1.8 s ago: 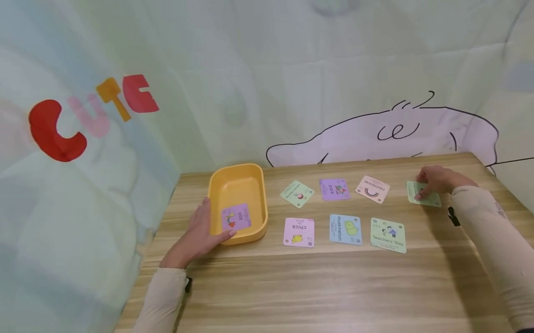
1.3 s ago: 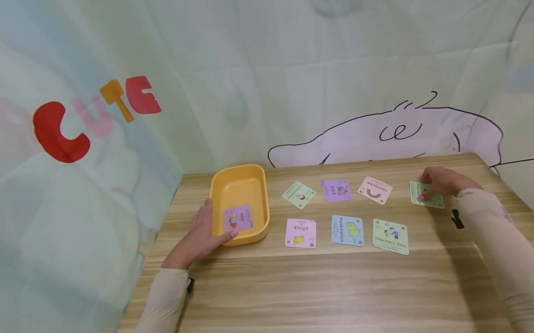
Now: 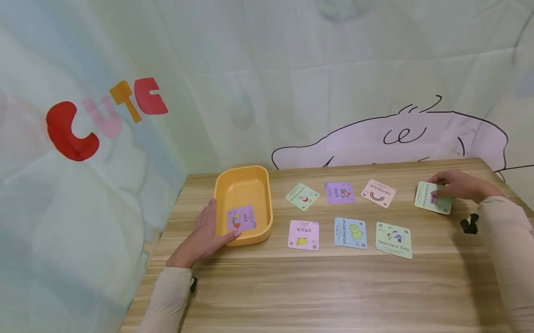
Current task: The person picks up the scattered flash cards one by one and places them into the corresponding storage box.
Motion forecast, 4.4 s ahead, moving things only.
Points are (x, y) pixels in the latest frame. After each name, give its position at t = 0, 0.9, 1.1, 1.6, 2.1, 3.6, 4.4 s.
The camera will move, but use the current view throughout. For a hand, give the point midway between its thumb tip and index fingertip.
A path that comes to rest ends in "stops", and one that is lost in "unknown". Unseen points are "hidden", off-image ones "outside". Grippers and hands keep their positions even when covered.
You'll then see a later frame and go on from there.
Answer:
light green flash card with pink picture: (434, 198) (433, 197) (433, 197) (432, 197) (430, 197) (412, 187) (404, 185)
right hand: (417, 190) (416, 188) (416, 188) (417, 188) (416, 190) (398, 180) (390, 178)

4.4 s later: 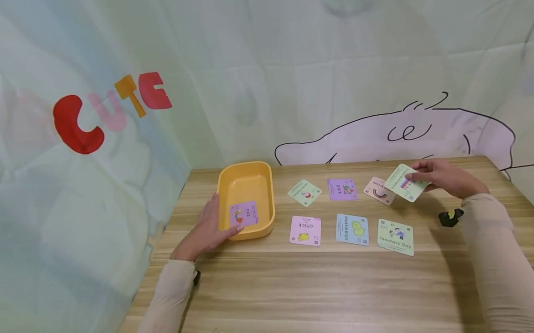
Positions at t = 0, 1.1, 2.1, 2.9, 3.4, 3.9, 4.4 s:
light green flash card with pink picture: (407, 182) (375, 178) (347, 180) (325, 182) (313, 182) (299, 186) (288, 187)
right hand: (393, 175) (362, 171) (334, 172) (311, 174) (300, 175) (287, 178) (277, 181)

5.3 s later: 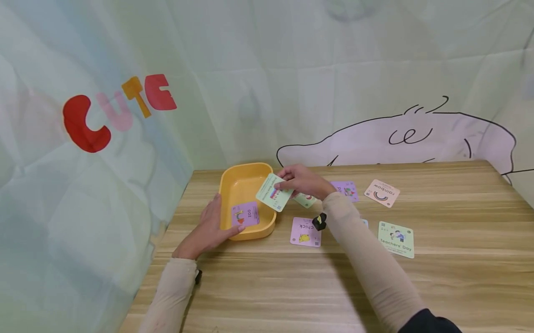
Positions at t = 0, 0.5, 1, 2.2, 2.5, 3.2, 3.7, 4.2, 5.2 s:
light green flash card with pink picture: (275, 192) (269, 194) (263, 196) (255, 200) stops
right hand: (265, 186) (260, 187) (254, 189) (247, 193) stops

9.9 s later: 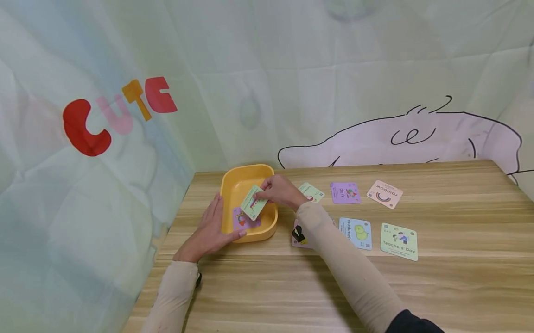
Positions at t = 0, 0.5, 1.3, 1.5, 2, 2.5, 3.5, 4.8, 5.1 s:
light green flash card with pink picture: (255, 203) (246, 218) stops
right hand: (249, 196) (247, 197) (248, 196) (247, 196) (256, 195) (281, 198) (345, 209) (380, 233) (381, 234)

